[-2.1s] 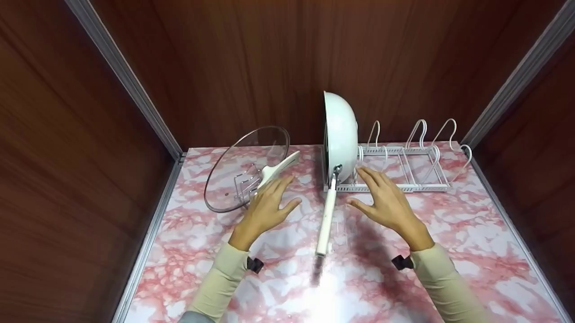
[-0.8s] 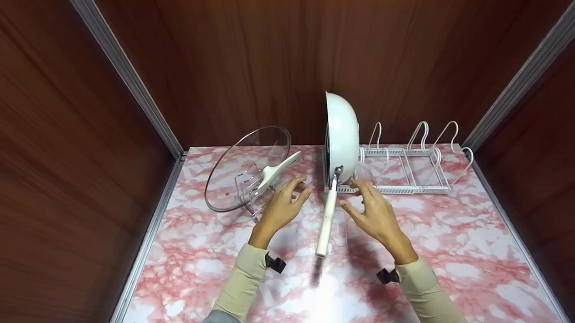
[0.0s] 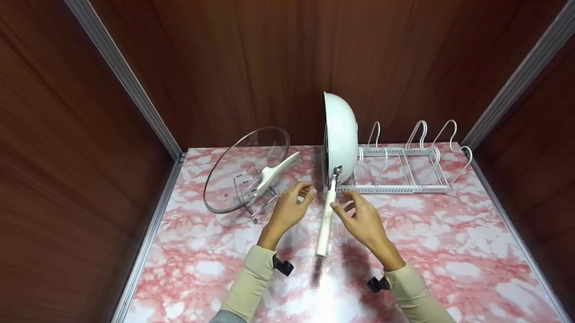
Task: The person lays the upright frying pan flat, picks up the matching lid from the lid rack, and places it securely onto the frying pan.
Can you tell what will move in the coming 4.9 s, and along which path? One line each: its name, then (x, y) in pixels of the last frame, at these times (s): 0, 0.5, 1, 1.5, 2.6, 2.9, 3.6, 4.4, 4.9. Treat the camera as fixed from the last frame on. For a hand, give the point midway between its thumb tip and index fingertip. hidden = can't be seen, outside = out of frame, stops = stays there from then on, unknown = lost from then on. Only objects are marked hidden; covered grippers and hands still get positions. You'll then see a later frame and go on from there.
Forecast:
left hand: (319, 185) (321, 188) (325, 191) (329, 194) (337, 196) (340, 198) (343, 195) stops
right hand: (340, 195) (338, 200) (334, 205) (330, 209) (324, 217) (323, 217) (321, 220) stops

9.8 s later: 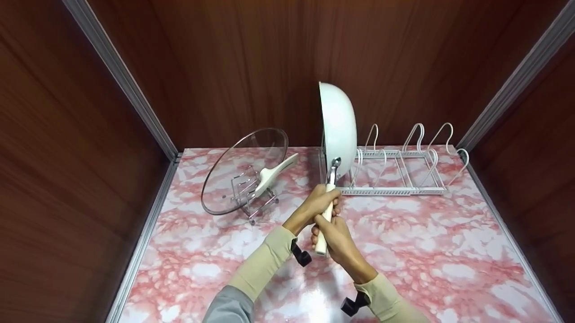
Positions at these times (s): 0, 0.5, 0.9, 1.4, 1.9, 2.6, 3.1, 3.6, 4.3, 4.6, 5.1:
white frying pan with dark interior: (338, 135) (340, 128) (340, 126) (341, 122) (342, 117) (345, 111) (347, 107) stops
left hand: (343, 195) (345, 191) (346, 189) (346, 188) (348, 185) (352, 183) stops

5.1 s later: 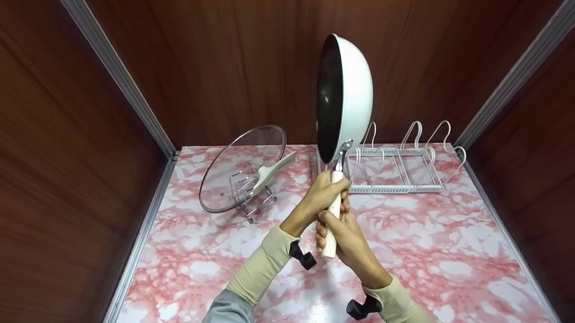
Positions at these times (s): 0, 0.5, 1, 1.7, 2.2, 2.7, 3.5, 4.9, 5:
white frying pan with dark interior: (343, 102) (343, 106) (344, 104) (343, 107) (344, 107) (343, 107) (341, 112) (344, 117) (344, 118)

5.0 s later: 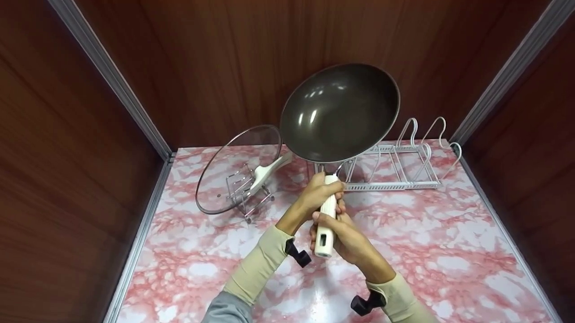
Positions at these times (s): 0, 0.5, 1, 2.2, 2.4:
left hand: (348, 185) (347, 186) (347, 187) (341, 193) (340, 193)
right hand: (319, 214) (323, 209) (338, 200) (403, 144) (404, 139)

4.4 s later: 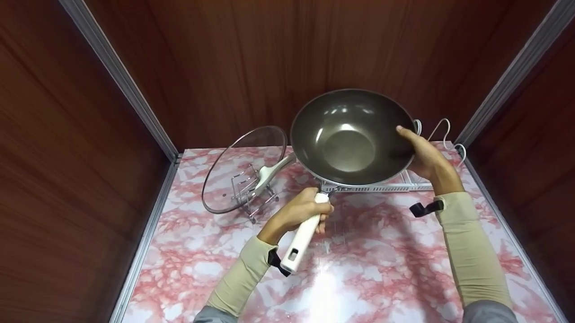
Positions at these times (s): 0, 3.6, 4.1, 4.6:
white frying pan with dark interior: (352, 141) (362, 146) (359, 149) (359, 153)
left hand: (334, 208) (308, 217) (304, 219) (302, 216)

